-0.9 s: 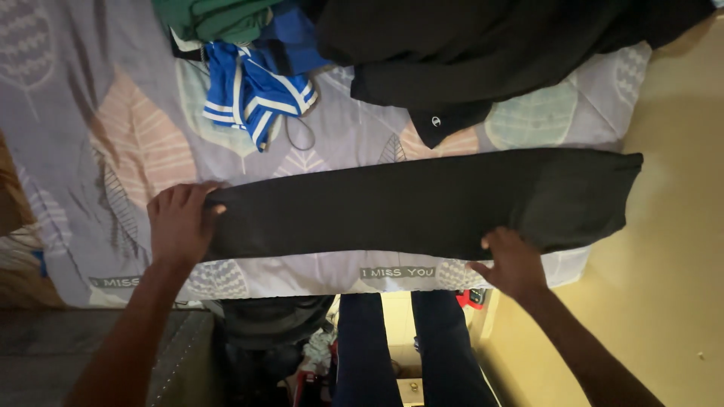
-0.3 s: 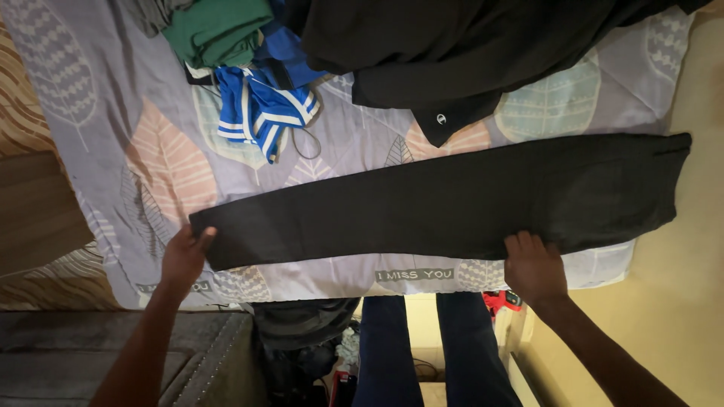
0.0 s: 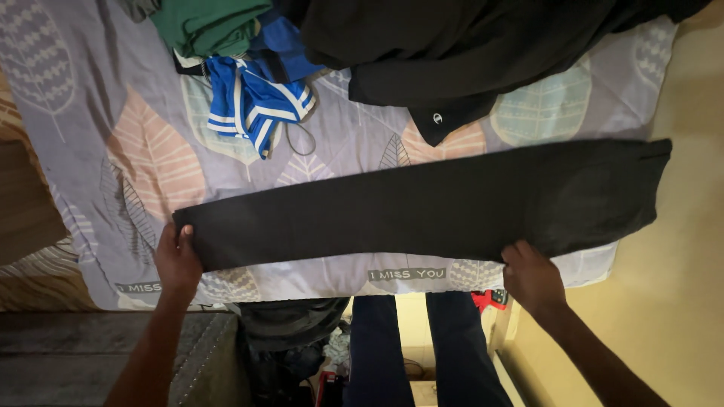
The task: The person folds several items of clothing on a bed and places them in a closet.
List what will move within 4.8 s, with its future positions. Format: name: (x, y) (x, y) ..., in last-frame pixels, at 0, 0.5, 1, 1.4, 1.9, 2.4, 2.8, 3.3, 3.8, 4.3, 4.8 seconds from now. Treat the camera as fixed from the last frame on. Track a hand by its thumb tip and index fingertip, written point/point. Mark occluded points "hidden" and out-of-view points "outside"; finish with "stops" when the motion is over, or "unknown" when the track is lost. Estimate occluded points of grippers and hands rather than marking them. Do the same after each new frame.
black trousers with yellow patch: (424, 208) (428, 214) (423, 218) (421, 194) (404, 220) (401, 223) (388, 226) (439, 215) (459, 210) (469, 207) (521, 209)
left hand: (188, 227)/(188, 229) (214, 223)/(193, 202) (206, 234)/(206, 217) (112, 257)/(134, 233) (180, 280)/(189, 249) (249, 236)/(219, 209) (186, 239)/(154, 241) (326, 247)/(313, 231) (318, 211)/(304, 188) (289, 207)/(259, 202) (472, 222)/(445, 191)
right hand: (509, 269)/(506, 259) (510, 246)/(512, 233) (607, 184)/(588, 160) (677, 241)/(670, 219) (505, 284)/(500, 267) (316, 282)/(308, 215) (291, 281)/(272, 236) (288, 299)/(280, 262) (307, 303)/(296, 284) (333, 271)/(345, 211) (382, 261)/(378, 245)

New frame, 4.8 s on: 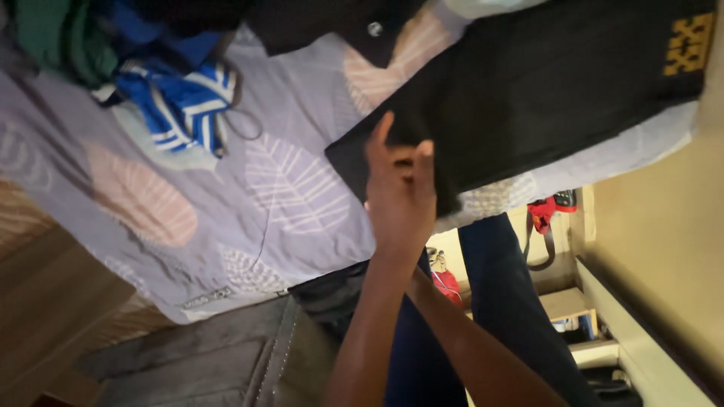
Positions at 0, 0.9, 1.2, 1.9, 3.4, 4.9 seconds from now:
black trousers with yellow patch: (515, 99) (536, 92) (519, 107) (478, 139) (487, 87) (546, 365)
left hand: (422, 150)/(381, 123) (400, 135)/(371, 113) (377, 182)/(353, 159) (415, 193)/(398, 152) (509, 106)/(507, 55) outside
right hand: (381, 215)/(375, 199) (462, 195)/(460, 146) (449, 224)/(445, 171) (453, 219)/(444, 213) (508, 114)/(575, 108) outside/(499, 364)

